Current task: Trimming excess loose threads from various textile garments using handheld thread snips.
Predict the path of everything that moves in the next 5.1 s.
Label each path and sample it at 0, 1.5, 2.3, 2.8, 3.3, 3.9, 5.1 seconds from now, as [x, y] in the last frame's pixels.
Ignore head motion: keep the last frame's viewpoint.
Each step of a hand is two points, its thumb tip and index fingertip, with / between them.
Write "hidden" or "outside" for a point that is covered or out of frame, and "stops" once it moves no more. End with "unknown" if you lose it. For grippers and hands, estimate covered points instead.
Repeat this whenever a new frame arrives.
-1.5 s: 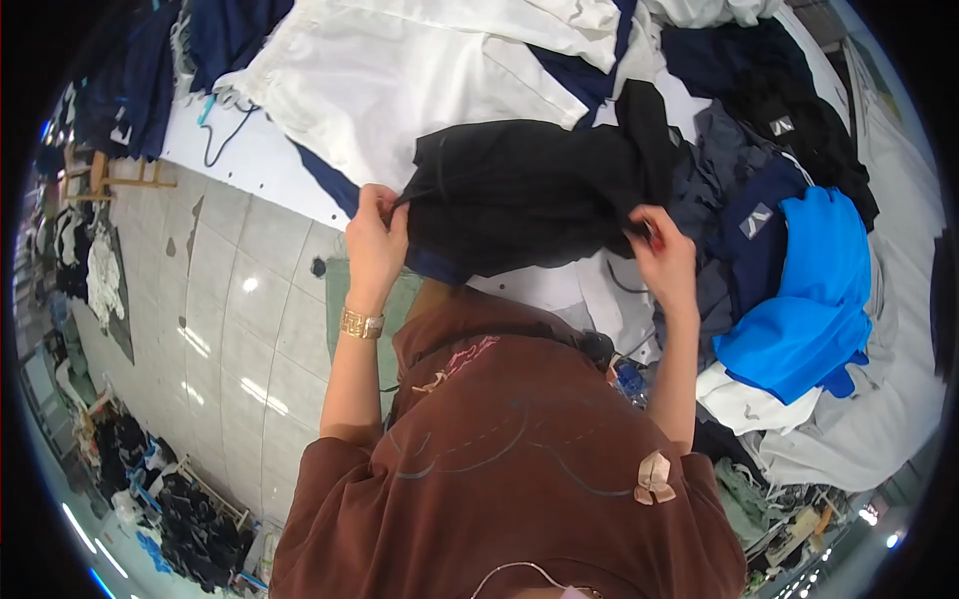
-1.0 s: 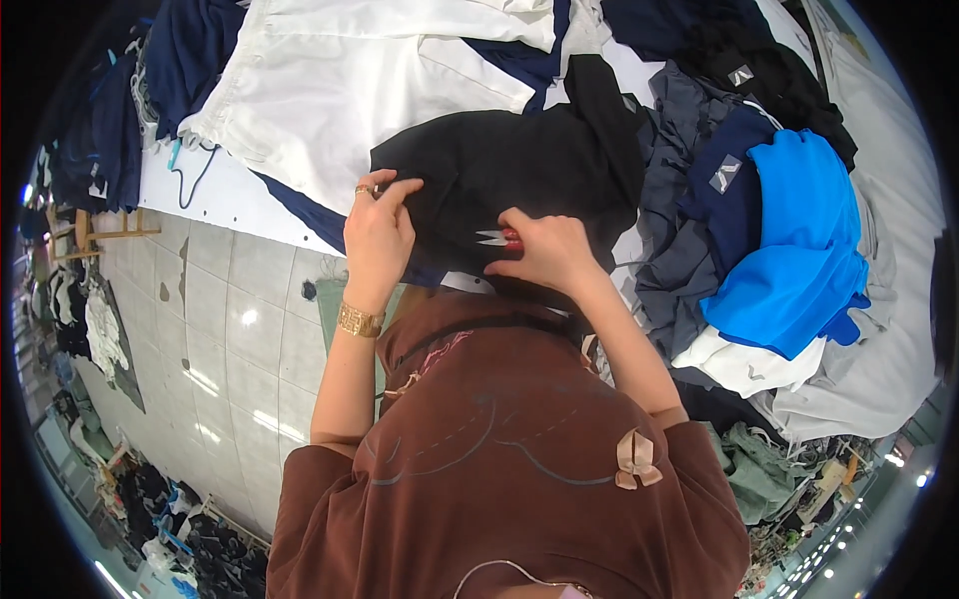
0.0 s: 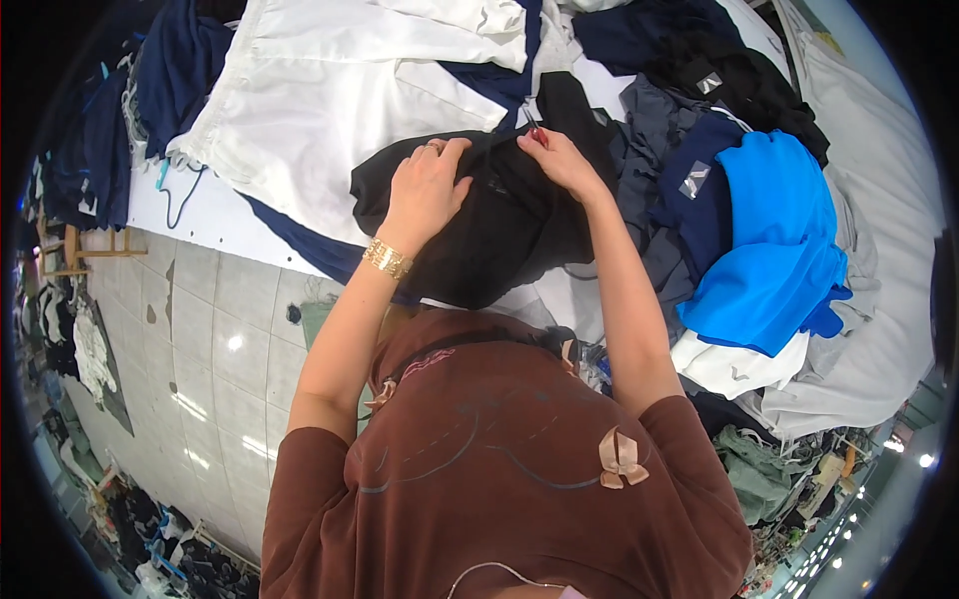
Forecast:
black shorts: [494, 217] [481, 203] [435, 182] outside [545, 7] [259, 69] [382, 78]
red-handled thread snips: [536, 132] [602, 251] [548, 165] hidden hidden hidden hidden
left hand: [468, 179]/[465, 147] [369, 186]/[372, 176] [337, 67]/[345, 69] outside outside [220, 143]/[203, 134] outside
right hand: [515, 139]/[527, 152] [590, 268]/[616, 249] [529, 189]/[552, 182] unknown

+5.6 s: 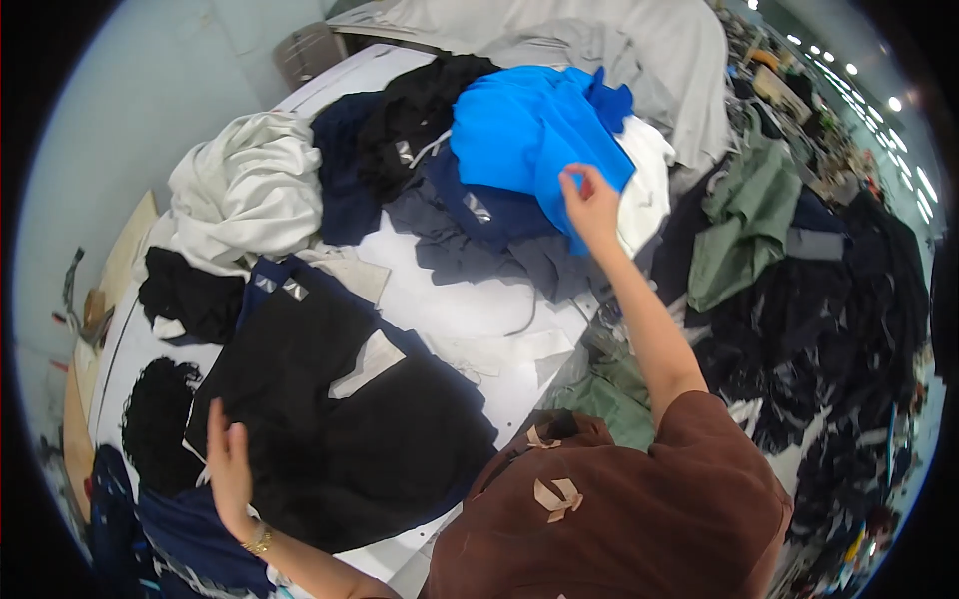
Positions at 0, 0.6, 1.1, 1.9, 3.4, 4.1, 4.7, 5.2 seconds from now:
red-handled thread snips: hidden hidden [592, 31] [471, 189] [461, 324] [492, 302] [652, 104] [516, 111]
bright sky-blue shorts: [532, 138] [531, 141] [591, 244] [453, 313] [425, 337] [424, 339] [551, 206] [195, 332]
left hand: [235, 427]/[219, 402] [433, 426]/[412, 406] [451, 281]/[426, 263] [401, 382]/[395, 375] [361, 325]/[349, 325] [345, 348]/[338, 340] [570, 300]/[418, 251] [161, 330]/[114, 311]
right hand: [560, 177]/[569, 170] [507, 75]/[510, 78] [518, 73]/[507, 77] [460, 210]/[469, 221] [463, 322]/[432, 309] [488, 318]/[493, 304] [606, 162]/[571, 150] [488, 117]/[471, 97]

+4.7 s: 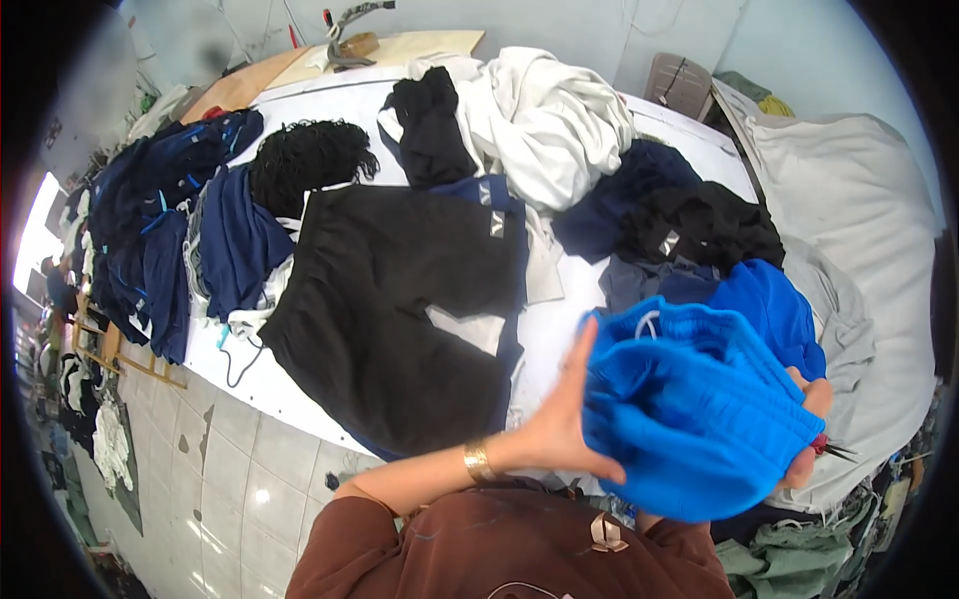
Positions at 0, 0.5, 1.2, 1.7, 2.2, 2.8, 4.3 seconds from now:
red-handled thread snips: [824, 446] [760, 324] [670, 215] [666, 194] [662, 271] [641, 389] [550, 350]
bright sky-blue shorts: [697, 412] [404, 158] [403, 138] [403, 138] [403, 138] [403, 138] hidden
black shorts: [686, 231] [686, 231] [680, 232] [697, 209] [556, 299] [512, 367] [488, 385]
left hand: [623, 478]/[597, 325] [388, 130]/[373, 77] [488, 312]/[508, 278] [473, 349]/[476, 301] [497, 259]/[503, 258] [359, 329]/[269, 291] [428, 342]/[413, 343]
right hand: [757, 443]/[753, 404] [741, 304]/[748, 274] [660, 201]/[655, 204] [654, 181]/[643, 170] [574, 350]/[564, 341] [622, 368]/[629, 351] [537, 342]/[547, 340]

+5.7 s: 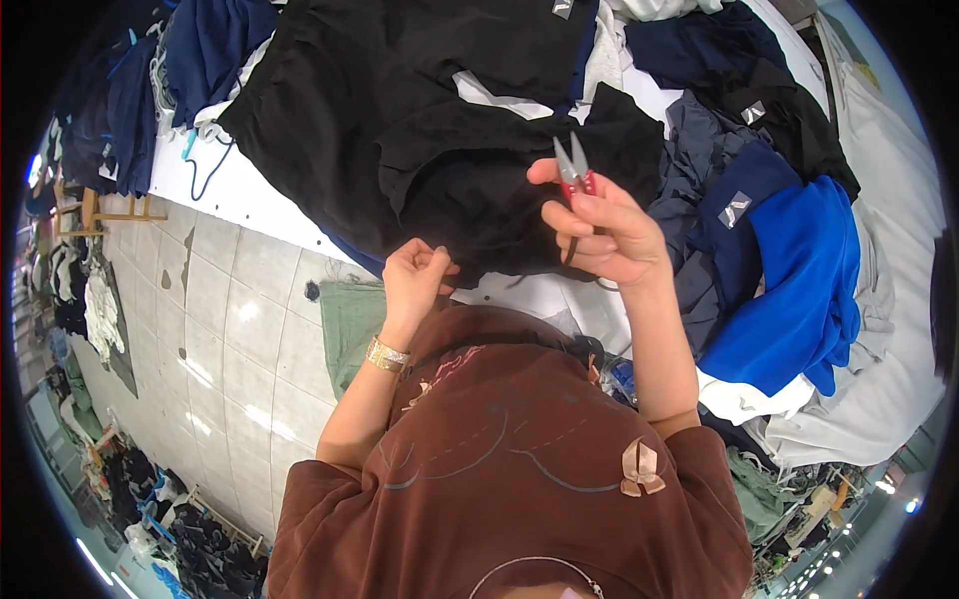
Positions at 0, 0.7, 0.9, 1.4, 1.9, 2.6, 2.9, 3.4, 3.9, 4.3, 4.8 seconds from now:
red-handled thread snips: [577, 180] [494, 192] [508, 235] [504, 233] [603, 189] [506, 240] [487, 253] [536, 216] [503, 248] [521, 237] [506, 245]
black shorts: [502, 195] [520, 169] [518, 185] [514, 182] [511, 190] [518, 181] stops
left hand: [445, 249]/[440, 265] [431, 247]/[429, 266] [436, 247]/[433, 268] [428, 241]/[464, 231] [431, 252]/[426, 284] [440, 251]/[437, 264] [445, 241]/[452, 248] [449, 245]/[448, 258] [462, 249]/[462, 257] [453, 233]/[466, 243] [457, 231]/[475, 239]
right hand: [576, 192]/[538, 181] [486, 200]/[485, 177] [499, 242]/[505, 235] [485, 249]/[508, 245] [573, 181]/[605, 170] [486, 237]/[483, 228] [483, 250]/[478, 239] [517, 217]/[517, 215] [502, 239]/[500, 227] [506, 244]/[516, 239] [497, 259]/[519, 253]

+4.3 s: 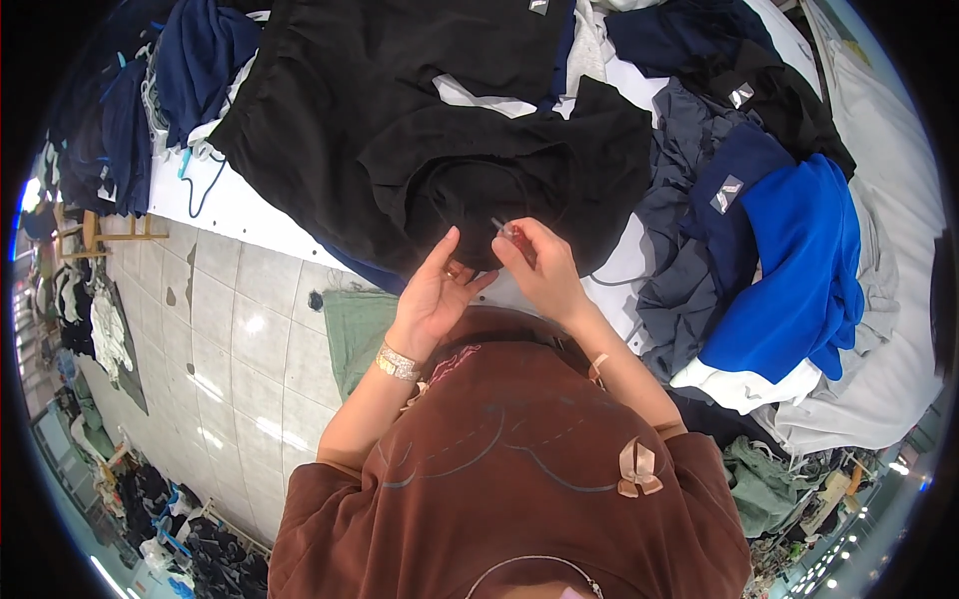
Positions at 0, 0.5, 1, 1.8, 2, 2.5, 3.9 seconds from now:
red-handled thread snips: [511, 235] [497, 245] [492, 245] [588, 172] [598, 190] [641, 168] [648, 174]
black shorts: [502, 180] [503, 179] [503, 180] [510, 186] [519, 188] [530, 192] [550, 187]
left hand: [444, 236]/[458, 244] [448, 233]/[467, 239] [452, 233]/[462, 250] [463, 166]/[466, 132] [481, 163]/[487, 133] [494, 102]/[483, 139] [528, 135]/[503, 130]
right hand: [496, 243]/[506, 237] [489, 259]/[511, 251] [485, 258]/[509, 252] [567, 168]/[576, 167] [578, 176]/[585, 174] [611, 152]/[600, 158] [609, 158]/[605, 160]

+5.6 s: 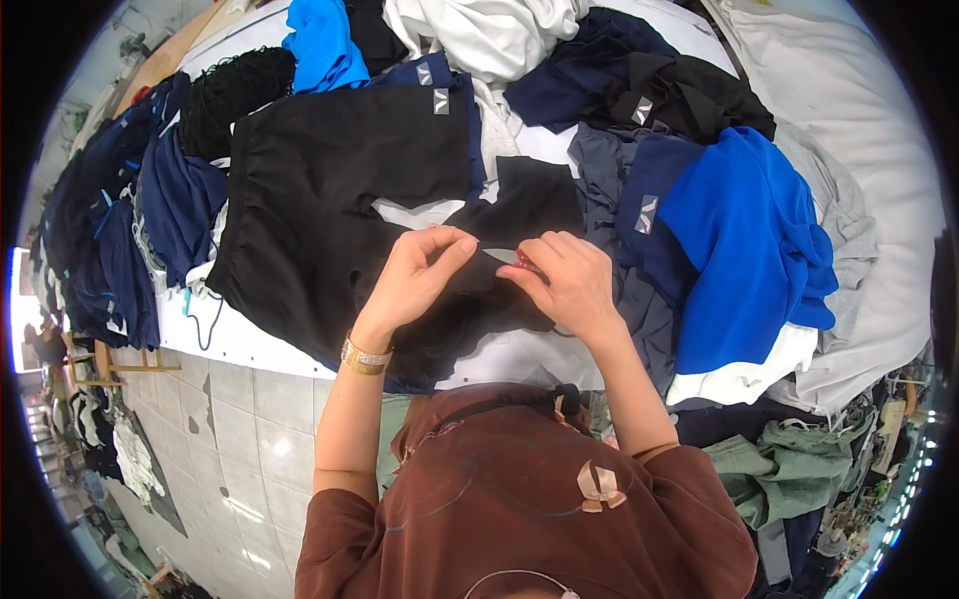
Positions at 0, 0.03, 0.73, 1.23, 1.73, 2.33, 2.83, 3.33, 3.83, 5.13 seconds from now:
red-handled thread snips: [515, 259] [518, 256] [545, 230] [521, 241] [506, 254] [533, 229] [540, 252] [473, 348] [554, 297] outside
black shorts: [479, 277] [480, 277] [484, 268] [482, 272] [478, 276] [485, 268] [479, 267] [489, 263] [486, 265] [402, 63]
left hand: [471, 244]/[473, 251] [471, 244]/[473, 251] [452, 221]/[464, 235] [457, 229]/[467, 235] [463, 232]/[471, 242] [451, 220]/[463, 236] [434, 219]/[422, 225] [457, 256]/[467, 244] [457, 267]/[466, 265] [209, 12]/outside
right hand: [506, 271]/[531, 256] [506, 269]/[532, 255] [525, 238]/[519, 252] [509, 256]/[526, 242] [498, 266]/[518, 245] [518, 238]/[531, 244] [517, 255]/[534, 244] [478, 336]/[481, 331] [534, 286]/[546, 277] outside

